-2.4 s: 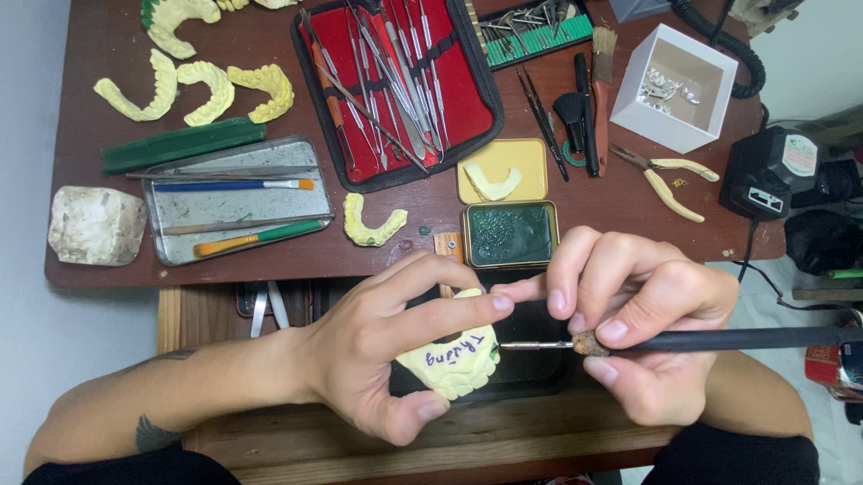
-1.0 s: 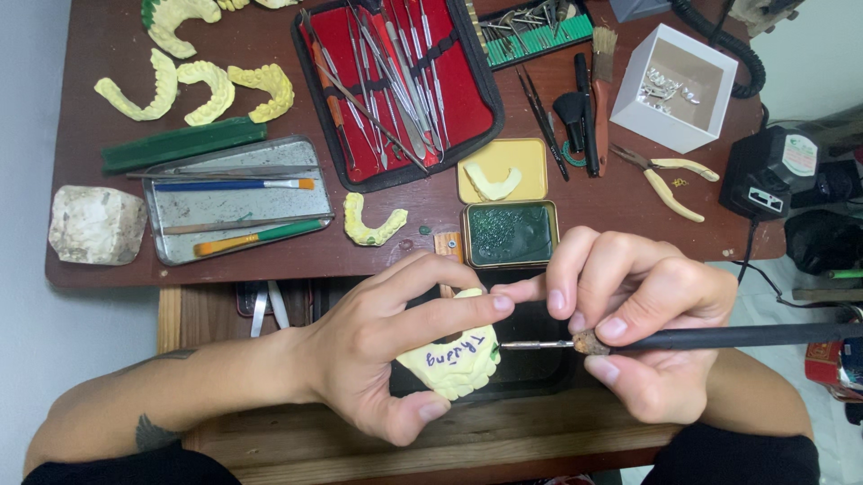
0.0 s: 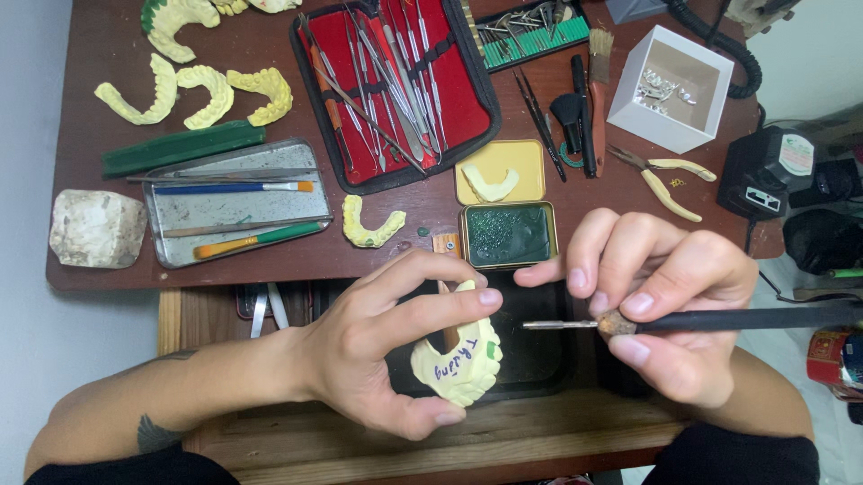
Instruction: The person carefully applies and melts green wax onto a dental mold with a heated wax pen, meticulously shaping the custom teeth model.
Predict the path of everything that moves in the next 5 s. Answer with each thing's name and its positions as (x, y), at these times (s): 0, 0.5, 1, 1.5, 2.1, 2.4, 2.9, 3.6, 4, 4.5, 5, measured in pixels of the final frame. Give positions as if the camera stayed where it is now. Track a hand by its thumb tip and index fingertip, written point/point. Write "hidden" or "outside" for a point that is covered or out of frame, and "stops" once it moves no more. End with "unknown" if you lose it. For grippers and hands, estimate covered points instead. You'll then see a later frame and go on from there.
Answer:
yellow dental mold with handwriting: (465, 364) (476, 314) (489, 291) stops
black electric wax pen: (711, 321) (674, 241) (642, 236) (627, 240) stops
left hand: (459, 408)/(487, 299) (474, 346)/(476, 272) (485, 325)/(495, 250) stops
right hand: (625, 333)/(642, 310) (597, 243)/(617, 224) (563, 223)/(582, 221) (555, 224)/(572, 219) stops

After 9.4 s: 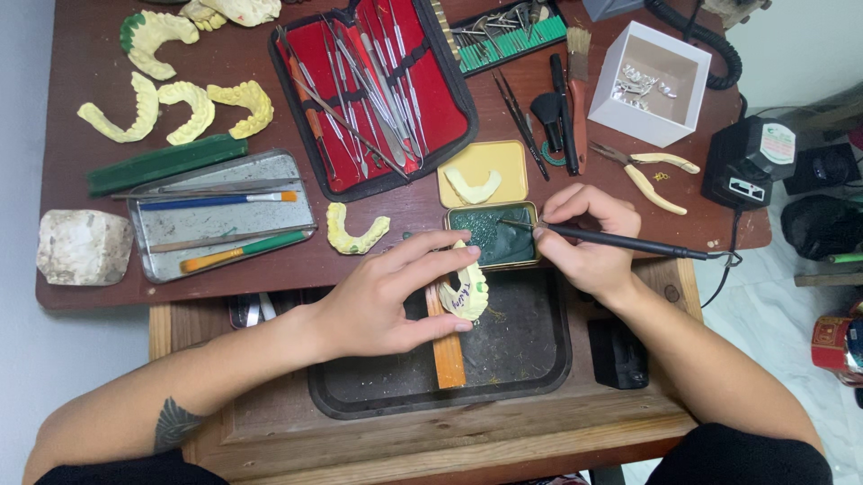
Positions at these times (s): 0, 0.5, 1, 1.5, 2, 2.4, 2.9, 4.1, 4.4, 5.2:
black electric wax pen: (605, 238) (605, 239) (605, 239) (607, 239) (607, 239) (608, 239) (606, 239) (606, 239) (607, 240) (645, 246)
right hand: (536, 225)/(550, 221) (535, 225)/(549, 221) (536, 224)/(549, 220) (535, 226)/(550, 221) (534, 226)/(550, 222) (534, 225)/(551, 221) (532, 226)/(550, 221) (535, 225)/(549, 221) (535, 226)/(550, 222) (568, 236)/(594, 226)

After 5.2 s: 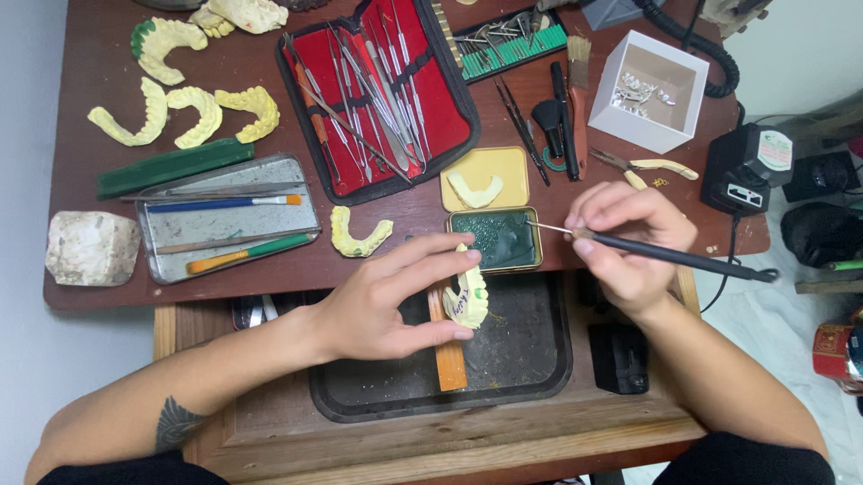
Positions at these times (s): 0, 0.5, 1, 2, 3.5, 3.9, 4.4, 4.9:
yellow dental mold with handwriting: (471, 298) (453, 328) (450, 343) (433, 356) stops
black electric wax pen: (645, 251) (666, 303) (651, 303) (643, 311) stops
left hand: (471, 331)/(481, 260) (440, 363)/(466, 272) (440, 386)/(459, 280) (420, 392)/(463, 291) stops
right hand: (569, 241)/(595, 231) (581, 318)/(600, 297) (571, 326)/(586, 306) (565, 340)/(583, 320) stops

